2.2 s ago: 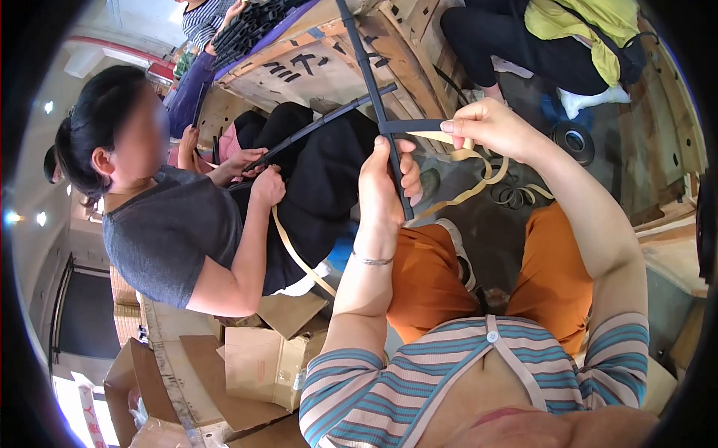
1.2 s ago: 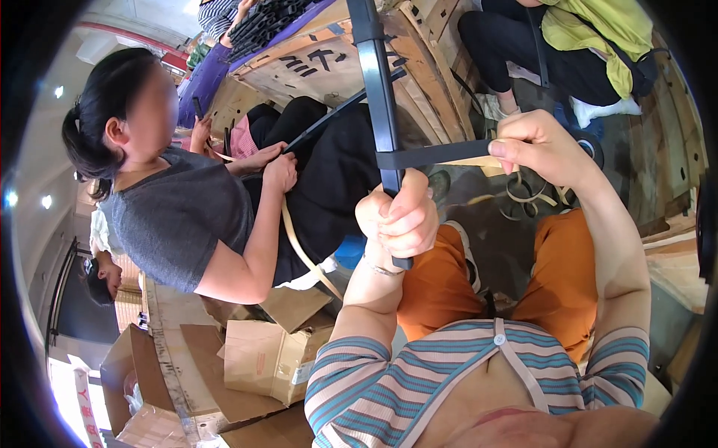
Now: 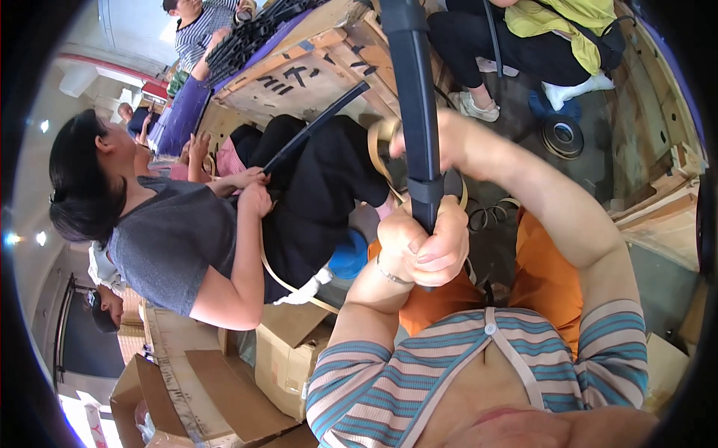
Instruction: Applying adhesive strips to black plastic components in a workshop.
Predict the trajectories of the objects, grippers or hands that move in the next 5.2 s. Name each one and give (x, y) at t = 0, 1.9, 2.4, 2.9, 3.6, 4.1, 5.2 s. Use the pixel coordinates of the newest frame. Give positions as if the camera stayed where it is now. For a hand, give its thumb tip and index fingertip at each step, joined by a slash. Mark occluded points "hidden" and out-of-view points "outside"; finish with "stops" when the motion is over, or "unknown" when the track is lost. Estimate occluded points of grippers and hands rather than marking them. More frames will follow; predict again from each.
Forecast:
long black plastic bar: (417, 106) (313, 41) (359, 57) (391, 65) (426, 77) (417, 72) hidden
black adhesive strip with yellow backing: (387, 134) (474, 158) (488, 121) (474, 90) (456, 97) (465, 92) (471, 133)
left hand: (407, 248)/(403, 249) (358, 105)/(361, 104) (427, 166)/(425, 178) (456, 188)/(446, 197) (464, 206)/(452, 211) (459, 202)/(449, 207) (287, 9)/(284, 21)
right hand: (401, 138)/(397, 159) (483, 181)/(481, 165) (481, 139)/(487, 127) (477, 106)/(466, 82) (456, 145)/(442, 84) (462, 145)/(460, 59) (490, 156)/(478, 123)

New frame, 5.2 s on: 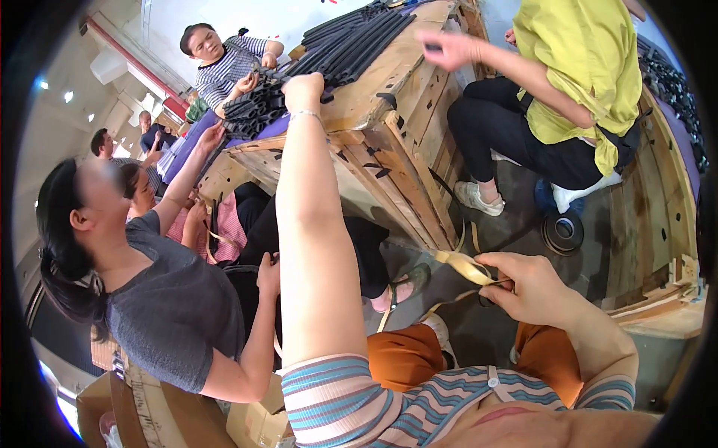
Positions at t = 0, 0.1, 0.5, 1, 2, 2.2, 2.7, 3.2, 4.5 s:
black adhesive strip with yellow backing: (473, 271) (480, 268) (481, 268) (477, 277) (460, 280) (460, 267) (470, 293) (474, 290) (465, 212)
left hand: (309, 81)/(305, 93) (307, 73)/(292, 75) (316, 70)/(304, 67) (329, 70)/(325, 73) (279, 63)/(281, 61) (284, 55)/(288, 51) (283, 70)/(281, 74) (330, 55)/(328, 59) (393, 280)/(389, 276)
right hand: (488, 295)/(483, 262) (491, 294)/(487, 263) (491, 298)/(487, 269) (488, 300)/(484, 277) (475, 295)/(470, 276) (472, 301)/(469, 283) (491, 312)/(486, 294) (494, 305)/(489, 289) (477, 245)/(467, 192)

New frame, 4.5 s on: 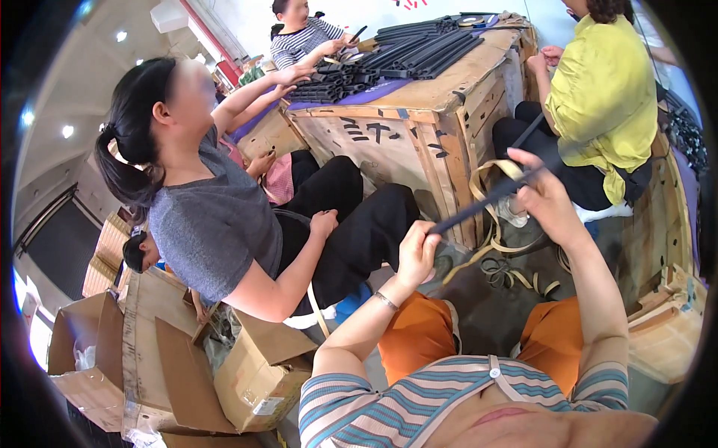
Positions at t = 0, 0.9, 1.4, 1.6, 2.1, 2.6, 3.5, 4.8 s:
long black plastic bar: (494, 196) (498, 173) (492, 201) (497, 201) (498, 202) (496, 201) (496, 202) (504, 208)
black adhesive strip with yellow backing: (512, 171) (506, 240) (517, 213) (517, 217) (538, 205) (522, 207) (521, 203) (515, 235)
left hand: (440, 234)/(437, 230) (495, 201)/(503, 205) (493, 197)/(499, 203) (497, 201)/(501, 207) (499, 206)/(497, 212) (497, 205)/(497, 210) (496, 207)/(494, 214) (500, 214)/(502, 220)
right hand: (519, 191)/(513, 162) (503, 269)/(506, 243) (524, 219)/(522, 237) (522, 225)/(521, 239) (545, 210)/(544, 222) (523, 197)/(524, 204) (522, 190)/(525, 200) (522, 188)/(524, 194)

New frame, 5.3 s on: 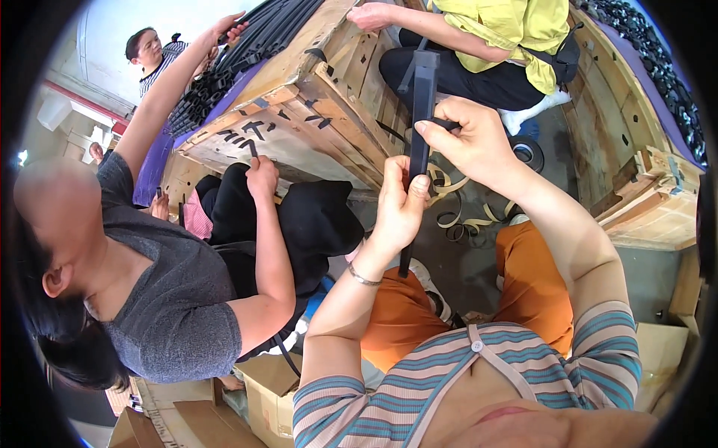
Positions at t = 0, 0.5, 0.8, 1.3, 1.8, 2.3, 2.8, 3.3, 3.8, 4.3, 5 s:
long black plastic bar: (418, 159) (385, 145) (362, 150) (361, 157) (344, 163) (338, 162) (328, 164) (359, 165) (366, 169) (368, 160) (399, 152)
black adhesive strip with yellow backing: (444, 125) (424, 111) (419, 117) (414, 125) (409, 136) (412, 133) (416, 128) (389, 141) (389, 138) (388, 120) (364, 96)
left hand: (431, 176)/(416, 168) (388, 153)/(389, 137) (355, 153)/(374, 148) (348, 158)/(369, 163) (333, 170)/(354, 170) (315, 163)/(353, 173) (302, 163)/(341, 195) (333, 158)/(366, 196) (346, 168)/(381, 211) (350, 154)/(370, 204) (373, 148)/(402, 203)
right hand: (422, 127)/(438, 130) (429, 117)/(433, 118) (427, 119)/(428, 126) (425, 129)/(428, 136) (423, 145)/(424, 144) (429, 138)/(431, 144) (434, 131)/(431, 131) (393, 145)/(388, 134) (393, 133)/(395, 137) (363, 145)/(345, 128) (382, 134)/(381, 131)

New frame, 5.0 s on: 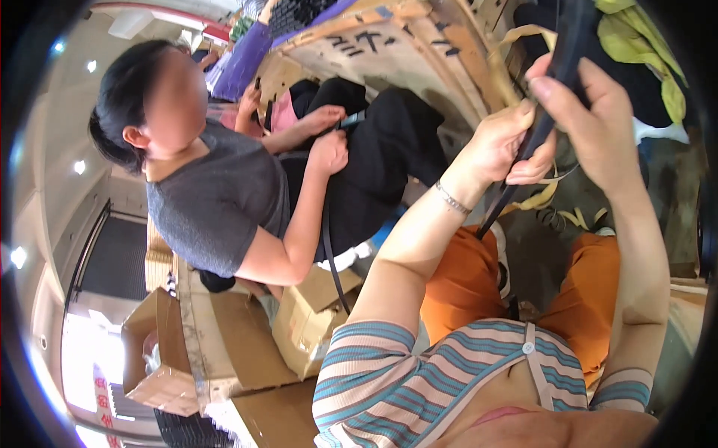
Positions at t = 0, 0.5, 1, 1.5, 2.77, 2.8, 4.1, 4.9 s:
long black plastic bar: (547, 112) (566, 122) (527, 77) (502, 40) (556, 65) (557, 65) (557, 72) (543, 70)
black adhesive strip with yellow backing: (527, 36) (534, 42) (576, 78) (581, 98) (578, 99) (579, 99) (575, 107) (567, 99)
left hand: (519, 95)/(528, 167) (523, 108)/(558, 193) (513, 121)/(522, 145) (505, 116)/(522, 111) (529, 145)/(543, 143) (529, 145)/(543, 143) (532, 135)/(535, 162) (530, 135)/(525, 135)
right hand: (540, 85)/(536, 81) (588, 95)/(563, 71) (589, 80)/(587, 101) (594, 92)/(607, 115) (578, 89)/(585, 99) (578, 89)/(585, 99) (566, 88)/(579, 108) (570, 106)/(588, 135)

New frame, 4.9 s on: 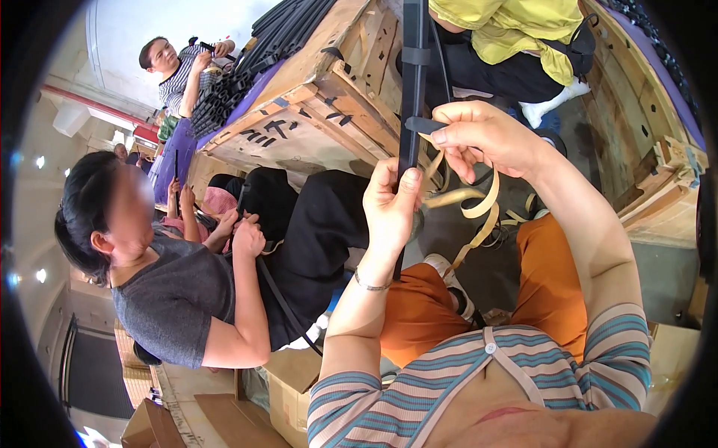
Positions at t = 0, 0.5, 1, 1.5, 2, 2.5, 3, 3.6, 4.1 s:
long black plastic bar: (412, 110) (388, 113) (392, 113) (374, 121) (374, 126) (378, 128) (389, 132) (377, 137) hidden
black adhesive strip with yellow backing: (429, 128) (423, 121) (425, 121) (429, 120) (429, 132) (428, 141) (408, 138) (393, 152) (391, 153)
left hand: (416, 170)/(414, 171) (378, 162)/(410, 171) (377, 158)/(409, 168) (380, 166)/(392, 163) (387, 153)/(377, 155) (378, 141)/(383, 148) (390, 157)/(381, 157) (381, 163)/(375, 163) unknown
right hand: (432, 132)/(458, 147) (436, 120)/(440, 129) (439, 123)/(455, 128) (445, 121)/(468, 129) (440, 132)/(453, 140) (442, 142)/(440, 156) (410, 139)/(415, 144) (394, 149)/(407, 155) (389, 145)/(408, 158)

